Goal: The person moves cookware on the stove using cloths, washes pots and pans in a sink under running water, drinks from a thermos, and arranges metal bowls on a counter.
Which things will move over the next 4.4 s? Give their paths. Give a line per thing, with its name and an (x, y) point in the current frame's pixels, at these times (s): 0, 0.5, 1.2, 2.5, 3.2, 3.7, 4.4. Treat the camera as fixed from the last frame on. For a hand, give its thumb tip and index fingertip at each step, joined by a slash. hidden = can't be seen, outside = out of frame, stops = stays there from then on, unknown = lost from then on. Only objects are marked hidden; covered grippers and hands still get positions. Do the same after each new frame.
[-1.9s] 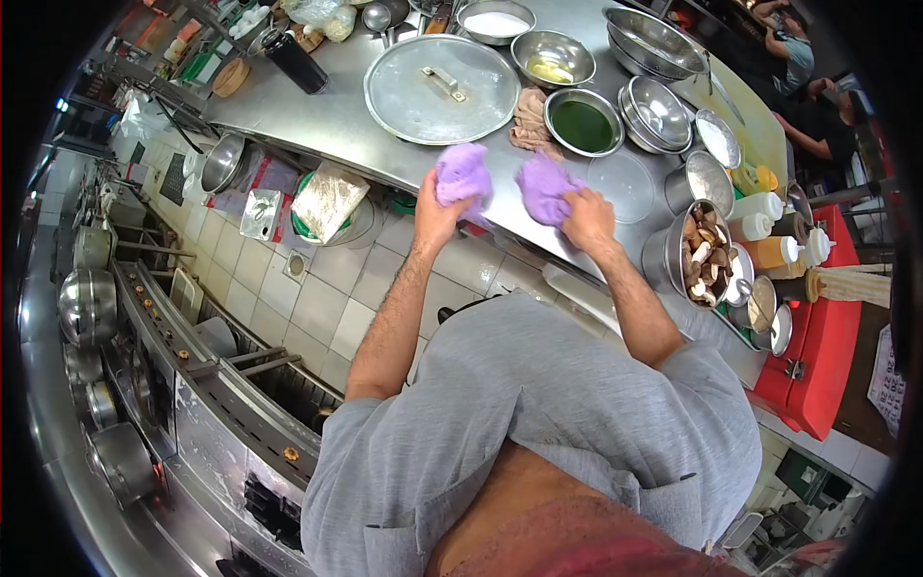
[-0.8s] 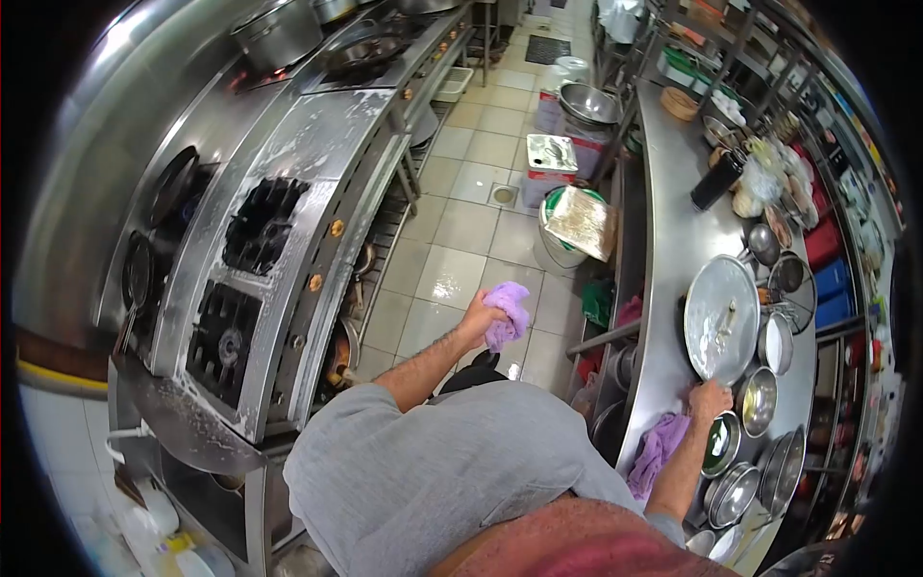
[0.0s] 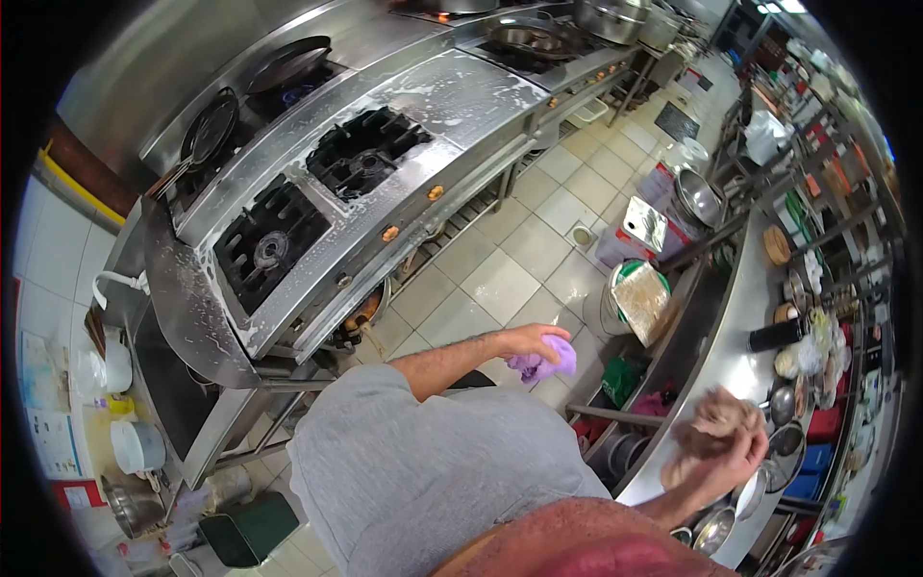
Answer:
purple cloth: (547, 359) (484, 249) (400, 150) (371, 135) (289, 107) (264, 119) (269, 99)
beige cloth: (711, 428) (498, 211) (553, 119) (353, 92) (361, 37) (339, 35) (326, 35)
left hand: (558, 361)/(568, 341) (495, 241)/(504, 211) (390, 140)/(387, 135) (370, 121)/(355, 116) (291, 101)/(281, 104) (254, 110)/(248, 111) (248, 90)/(250, 92)
right hand: (745, 430)/(754, 421) (528, 193)/(533, 178) (551, 114)/(542, 110) (357, 108)/(348, 99) (358, 35)/(356, 35) (335, 31)/(335, 30) (322, 26)/(316, 34)

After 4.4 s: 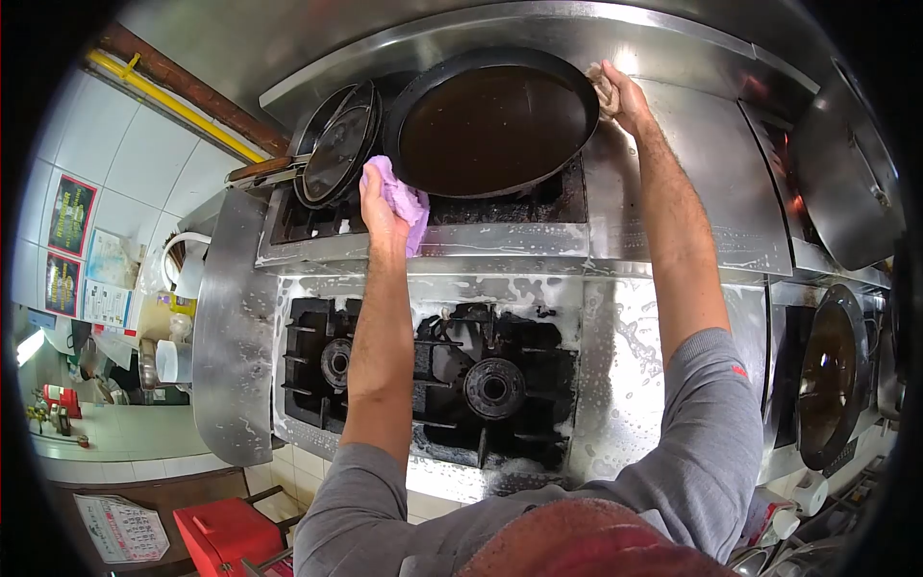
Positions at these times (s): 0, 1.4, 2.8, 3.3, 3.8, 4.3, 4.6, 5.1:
purple cloth: (402, 199) (413, 204) (469, 396) (547, 545) outside outside (784, 552) (828, 506)
beige cloth: (603, 92) (591, 84) (755, 377) (732, 572) outside outside hidden hidden
large black pan of oil: (493, 123) (499, 126) (624, 387) (660, 571) outside outside outside hidden
left hand: (361, 167)/(380, 156) (384, 144)/(398, 143) (456, 351)/(488, 326) (581, 548)/(607, 519) outside outside/(770, 575) (813, 543)/(813, 534) (850, 492)/(849, 483)
right hand: (605, 64)/(589, 69) (579, 63)/(570, 72) (769, 356)/(751, 347) (752, 567)/(745, 560) outside unknown

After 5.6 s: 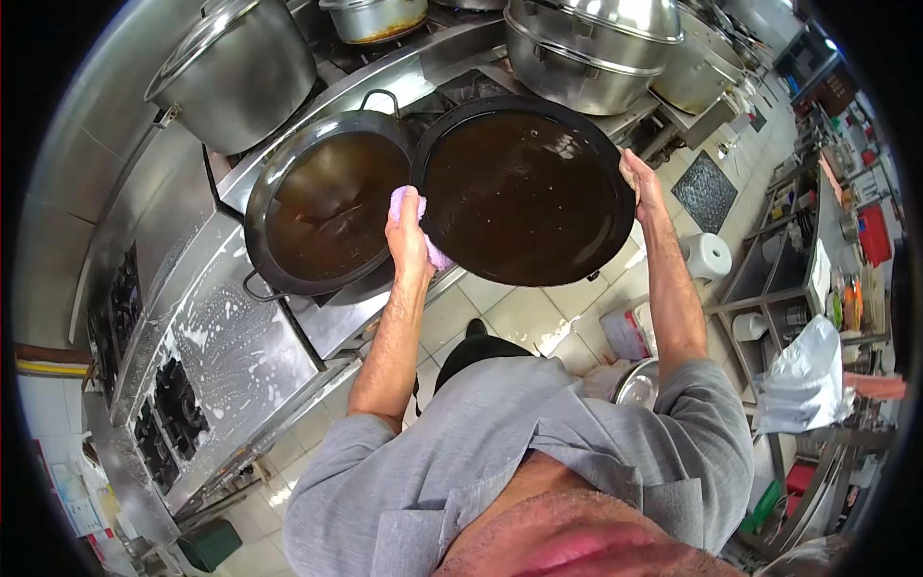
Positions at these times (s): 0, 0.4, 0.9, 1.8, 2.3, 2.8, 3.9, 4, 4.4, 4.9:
purple cloth: (418, 224) (450, 196) (444, 164) (461, 167) (454, 157) (454, 165) (454, 167) (454, 166) (461, 172) (462, 176)
beige cloth: (629, 176) (628, 146) (616, 130) (606, 128) (591, 114) (590, 110) (611, 148) (609, 161) (604, 154) (593, 146)
large black pan of oil: (524, 190) (538, 162) (530, 140) (532, 143) (521, 134) (519, 134) (518, 134) (519, 133) (520, 127) (508, 123)
left hand: (410, 193)/(418, 187) (439, 161)/(444, 160) (442, 132)/(443, 136) (456, 143)/(454, 146) (461, 138)/(455, 138) (456, 138)/(457, 141) (451, 136)/(454, 143) (452, 136)/(454, 143) (454, 138)/(455, 143) (447, 141)/(446, 145)
right hand: (629, 151)/(614, 154) (624, 124)/(610, 127) (612, 105)/(599, 107) (599, 107)/(590, 110) (582, 104)/(577, 101) (581, 101)/(575, 99) (621, 128)/(611, 133) (609, 133)/(599, 138) (593, 136)/(593, 132) (584, 131)/(580, 124)

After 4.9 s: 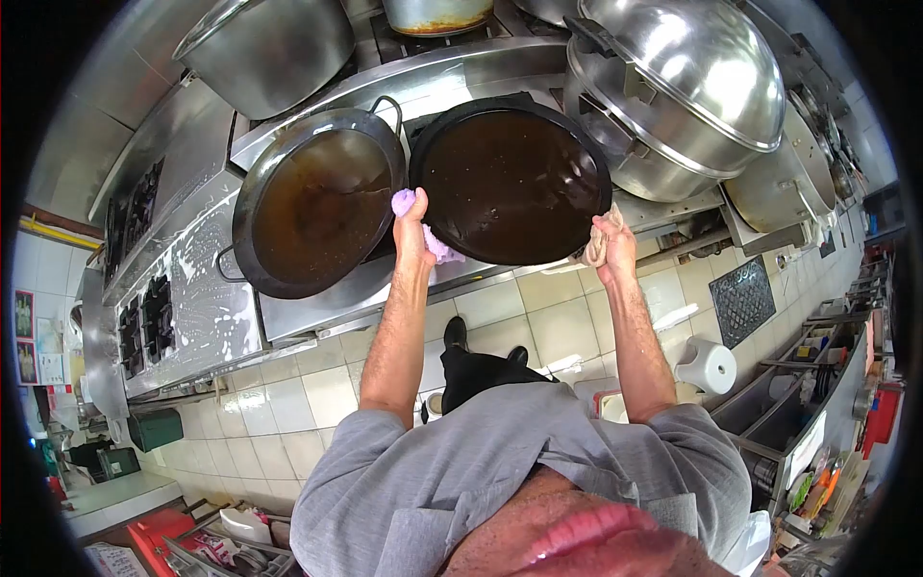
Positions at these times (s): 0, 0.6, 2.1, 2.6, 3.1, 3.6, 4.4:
purple cloth: (427, 231) (429, 232) (436, 217) (438, 215) (435, 227) (438, 347) (226, 493)
beige cloth: (600, 241) (596, 218) (586, 175) (581, 174) (585, 203) (502, 322) (229, 481)
large black pan of oil: (509, 180) (502, 171) (491, 149) (491, 145) (483, 133) stops
left hand: (420, 190)/(428, 188) (418, 186)/(430, 182) (413, 173)/(423, 168) (415, 171)/(422, 168) (403, 194)/(415, 203) (421, 318)/(433, 312) (229, 481)/(221, 474)
right hand: (596, 220)/(598, 208) (591, 197)/(595, 189) (577, 158)/(579, 148) (575, 151)/(579, 146) (600, 173)/(595, 174) (504, 295)/(493, 284) (219, 419)/(223, 408)

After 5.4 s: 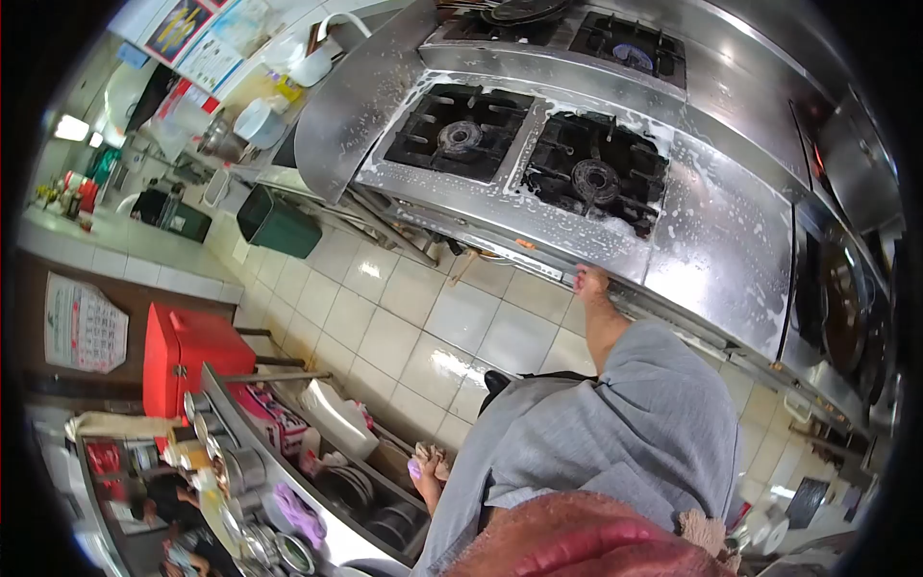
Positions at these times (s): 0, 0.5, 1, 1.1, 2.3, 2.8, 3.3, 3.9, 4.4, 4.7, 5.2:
purple cloth: (415, 469) (321, 314) (497, 167) (532, 180) (562, 212) (557, 185) (558, 189) (565, 190) (535, 215) (399, 170) (257, 231)
beige cloth: (431, 460) (339, 310) (517, 151) (552, 174) (524, 203) (516, 177) hidden hidden (523, 199) (398, 155) (244, 223)
black frying pan stacked with wire strainers: (528, 9) (528, 9) (528, 9) (528, 9) (549, 11) outside outside outside stops
orange stove knob: (584, 274) (585, 278) hidden hidden hidden hidden hidden hidden hidden hidden (526, 251)
left hand: (437, 459)/(426, 449) (335, 304)/(328, 287) (451, 173)/(461, 116) (450, 106)/(464, 88) outside outside outside (455, 42)/(462, 38) (420, 109)/(438, 102) (315, 185)/(352, 138) (228, 228)/(232, 211)
right hand: (583, 265)/(580, 266) (588, 269)/(580, 273) (479, 151)/(489, 142) (520, 157)/(527, 150) (547, 190)/(580, 197) (543, 164)/(569, 169) (536, 170)/(565, 169) (549, 173)/(571, 167) (509, 192)/(534, 181) (358, 173)/(384, 154) (219, 245)/(226, 203)

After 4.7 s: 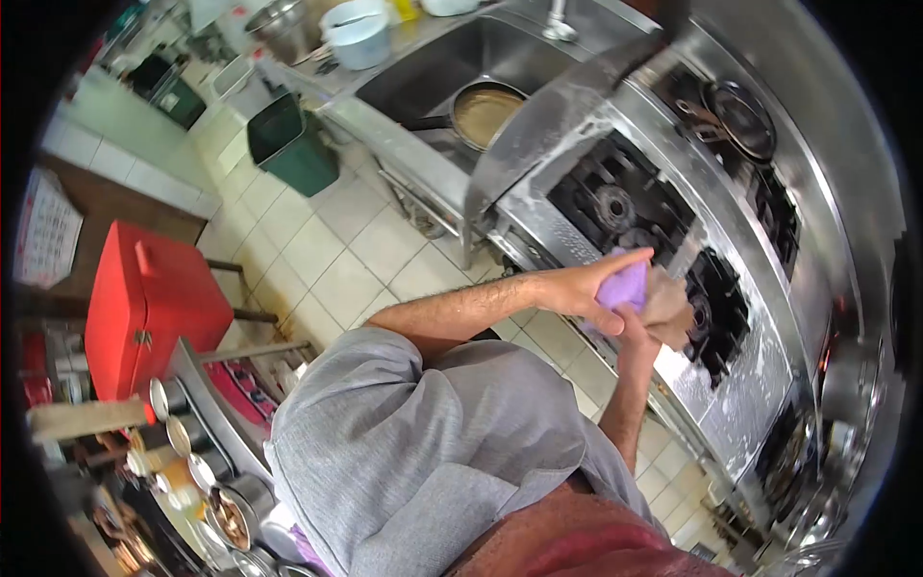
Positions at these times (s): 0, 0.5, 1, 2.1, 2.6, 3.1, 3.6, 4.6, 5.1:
purple cloth: (622, 284) (333, 215) (267, 151) (419, 22) stops
beige cloth: (665, 307) (357, 215) (299, 153) (398, 14) stops
frying pan with brown residue: (490, 115) (490, 115) (490, 115) (492, 104) (471, 73) (464, 46) (461, 58) (505, 70) hidden
black frying pan with olive exterior: hidden hidden hidden hidden (505, 63) (506, 104) (497, 71) (456, 48) (459, 69)
left hand: (616, 337)/(646, 261) (322, 232)/(318, 183) (265, 144)/(266, 117) (427, 120)/(423, 121) (415, 96)/(415, 96) (405, 78)/(402, 78) (418, 92)/(413, 91) (445, 100)/(443, 120) (421, 118)/(423, 117)
right hand: (625, 305)/(643, 283) (299, 262)/(328, 178) (409, 120)/(417, 114) (476, 126)/(451, 138) (442, 123)/(430, 130) (445, 127)/(443, 128) (476, 118)/(477, 121) (439, 97)/(436, 103) outside

